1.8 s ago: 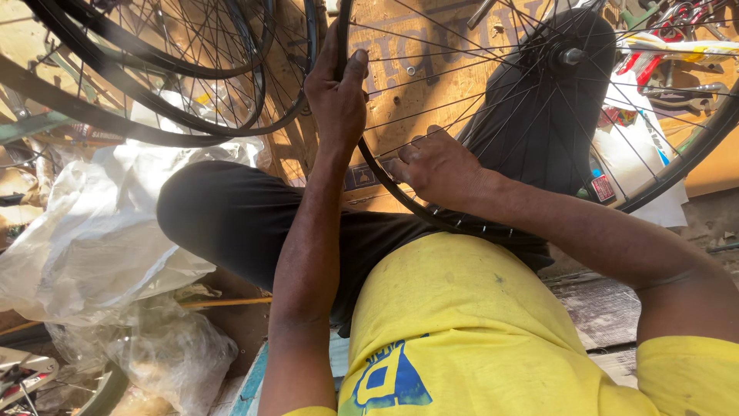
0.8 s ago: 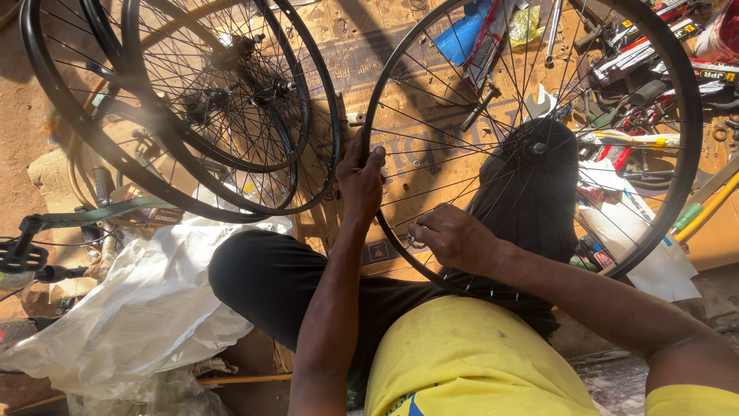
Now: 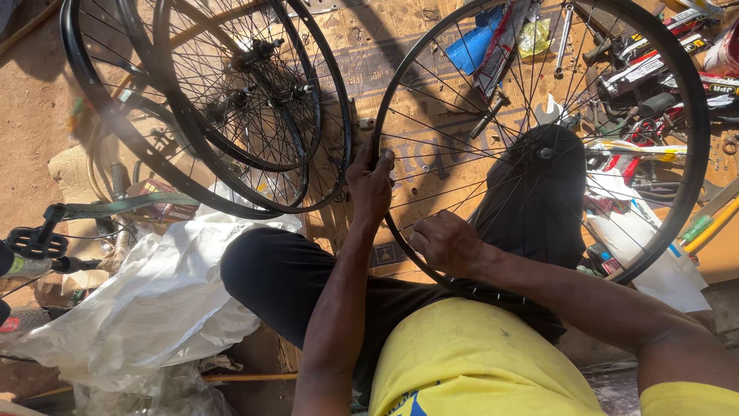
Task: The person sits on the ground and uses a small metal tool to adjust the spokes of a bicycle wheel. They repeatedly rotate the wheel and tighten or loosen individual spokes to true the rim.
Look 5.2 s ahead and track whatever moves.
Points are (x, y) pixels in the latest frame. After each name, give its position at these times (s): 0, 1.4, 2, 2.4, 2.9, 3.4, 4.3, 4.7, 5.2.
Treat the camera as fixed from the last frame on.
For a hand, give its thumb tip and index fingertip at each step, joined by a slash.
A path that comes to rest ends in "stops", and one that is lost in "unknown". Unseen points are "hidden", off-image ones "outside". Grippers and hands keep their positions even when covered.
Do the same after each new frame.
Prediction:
black spoked bicycle wheel: (539, 148) (531, 146) (532, 149) (532, 147) (527, 144) (519, 147) (539, 151) (532, 152) (534, 156)
small round metal spoke wrench: (418, 240) (421, 246) (428, 232) (416, 235) (414, 232) (412, 228) (417, 230) (417, 225) (429, 245)
left hand: (390, 153)/(375, 130) (391, 152)/(378, 125) (391, 153)/(372, 129) (391, 156)/(374, 131) (383, 157)/(369, 133) (385, 161)/(370, 138) (391, 150)/(379, 126) (392, 144)/(378, 122) (366, 139)/(382, 120)
right hand: (419, 245)/(418, 240) (424, 253)/(424, 245) (435, 239)/(434, 230) (421, 250)/(414, 238) (418, 245)/(414, 234) (415, 247)/(410, 223) (424, 228)/(421, 218) (419, 235)/(411, 212) (432, 254)/(429, 241)

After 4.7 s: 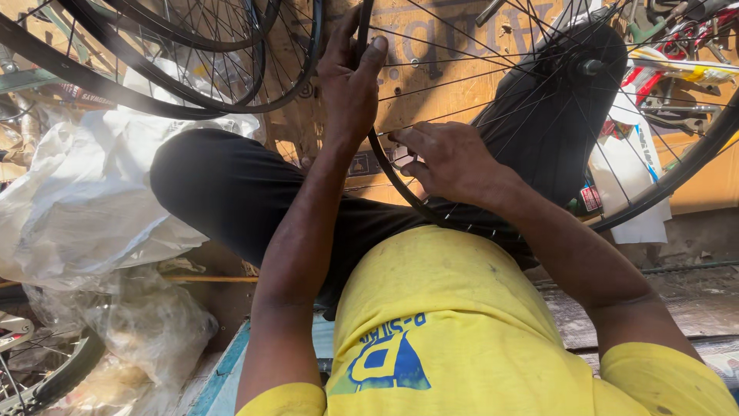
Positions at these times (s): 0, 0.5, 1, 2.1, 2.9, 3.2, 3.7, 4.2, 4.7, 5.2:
black spoked bicycle wheel: (566, 74) (568, 81) (572, 73) (576, 65) (578, 60) (581, 66) (577, 64) (581, 62) (576, 70) (574, 75)
small round metal spoke wrench: (403, 156) (414, 181) (415, 178) (414, 165) (417, 164) (410, 162) stops
left hand: (383, 43)/(365, 5) (346, 32)/(371, 4) (347, 28)/(368, 1) (378, 41)/(367, 9) (380, 37)/(367, 3) (383, 38)/(368, 0) (373, 32)/(367, 4) (344, 30)/(362, 9) stops
right hand: (404, 169)/(398, 139) (417, 192)/(416, 176) (419, 191)/(406, 165) (418, 174)/(416, 162) (418, 173)/(418, 159) (412, 168)/(409, 156) (417, 168)/(414, 155) (419, 166)/(404, 146) (415, 183)/(407, 168) (408, 173)/(396, 146)

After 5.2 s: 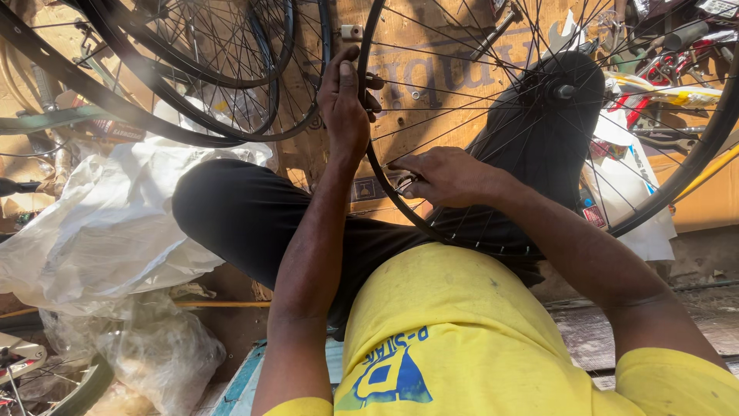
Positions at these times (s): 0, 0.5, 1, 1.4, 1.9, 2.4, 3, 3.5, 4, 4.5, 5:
black spoked bicycle wheel: (551, 97) (551, 96) (550, 88) (547, 89) (547, 91) (551, 88) (549, 92) (550, 88) (549, 84) (549, 86) (545, 80)
small round metal spoke wrench: (405, 183) (405, 183) (402, 178) (403, 181) (403, 165) (394, 164) (405, 174) (396, 169) stops
left hand: (343, 64)/(357, 47) (348, 61)/(361, 47) (345, 60)/(357, 45) (354, 59)/(357, 38) (366, 57)/(363, 31) (367, 60)/(365, 35) (376, 63)/(361, 33) (372, 62)/(360, 35) (372, 61)/(359, 34) (369, 61)/(358, 33) (361, 56)/(353, 29)
right hand: (407, 190)/(395, 167) (411, 196)/(405, 184) (406, 190)/(386, 165) (407, 179)/(409, 176) (411, 164)/(404, 156) (410, 172)/(395, 157) (410, 188)/(398, 161) (403, 157)/(403, 154) (394, 168)/(397, 164) (400, 183)/(393, 160) (401, 160)/(402, 149)

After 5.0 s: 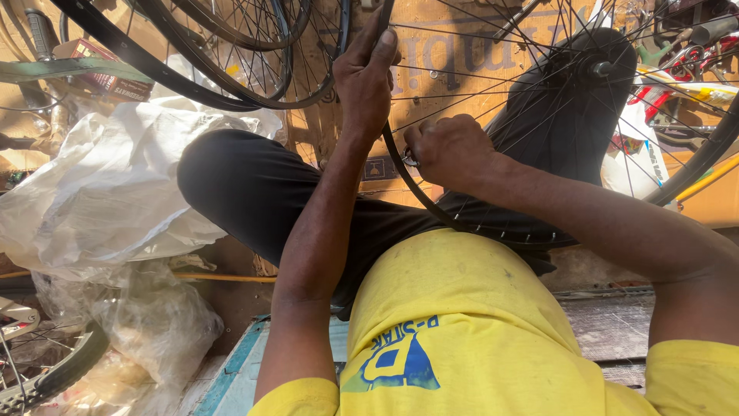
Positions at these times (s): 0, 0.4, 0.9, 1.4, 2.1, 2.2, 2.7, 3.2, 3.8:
black spoked bicycle wheel: (580, 79) (583, 77) (578, 85) (578, 85) (585, 89) (580, 89) (581, 90) (578, 93) (577, 106)
small round metal spoke wrench: (411, 158) (409, 154) (408, 158) (408, 155) (409, 140) (407, 147) (410, 164) (404, 162) (414, 162)
left hand: (387, 39)/(380, 9) (388, 38)/(381, 8) (390, 47)/(385, 18) (388, 48)/(383, 18) (397, 48)/(390, 14) (389, 42)/(388, 13) (373, 45)/(381, 19) (377, 47)/(380, 21) (416, 64)/(412, 30)
right hand: (418, 152)/(420, 141) (413, 166)/(413, 143) (419, 160)/(409, 146) (415, 153)/(408, 146) (412, 142)/(409, 128) (413, 162)/(410, 148) (407, 176)/(408, 151) (406, 159)/(409, 153) (418, 177)/(414, 151)

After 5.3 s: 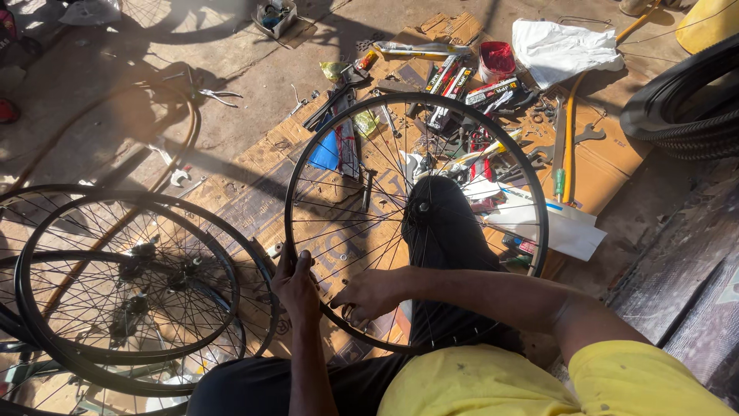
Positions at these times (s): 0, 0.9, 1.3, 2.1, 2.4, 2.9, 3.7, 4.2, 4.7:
black spoked bicycle wheel: (418, 215) (411, 215) (412, 210) (408, 208) (407, 209) (404, 210) (407, 207) (407, 204) (411, 208)
small round metal spoke wrench: (349, 311) (339, 303) (333, 309) (337, 316) (344, 315) (342, 317) (349, 319) (348, 313) (351, 322)
left hand: (306, 256)/(291, 240) (291, 254)/(276, 239) (294, 245)/(276, 232) (292, 244)/(275, 230) (284, 248)/(272, 234) (263, 260)/(272, 237) (292, 256)/(278, 239) (293, 254)/(278, 235) (290, 260)/(284, 247)
right hand: (355, 324)/(334, 310) (353, 304)/(343, 299) (345, 321)/(340, 314) (347, 325)/(340, 313) (353, 326)/(330, 309) (344, 323)/(337, 306) (355, 319)/(354, 311) (352, 316)/(338, 304) (353, 324)/(348, 309)

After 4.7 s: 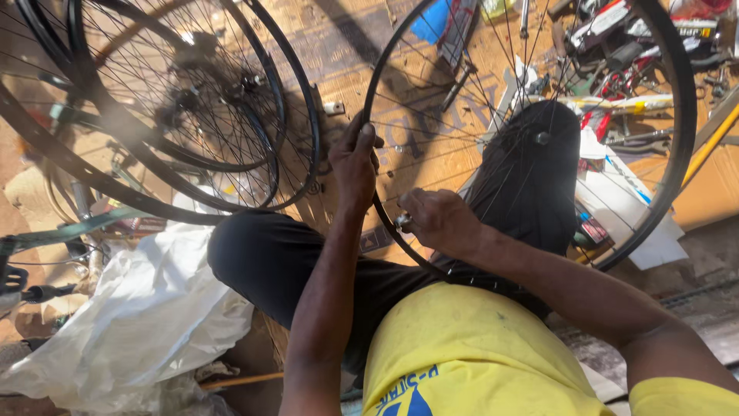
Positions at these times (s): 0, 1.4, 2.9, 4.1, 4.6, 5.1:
small round metal spoke wrench: (403, 221) (400, 214) (402, 208) hidden (391, 208) (391, 217)
left hand: (368, 128)/(365, 111) (365, 121)/(361, 100) (370, 123)/(359, 99) (339, 117)/(361, 128) (347, 113)/(365, 129) (367, 122)/(354, 99)
right hand: (404, 223)/(406, 207) (405, 214)/(408, 208) (414, 210)/(403, 195) (421, 217)/(423, 214) (395, 209)/(391, 200) (402, 211)/(401, 204)

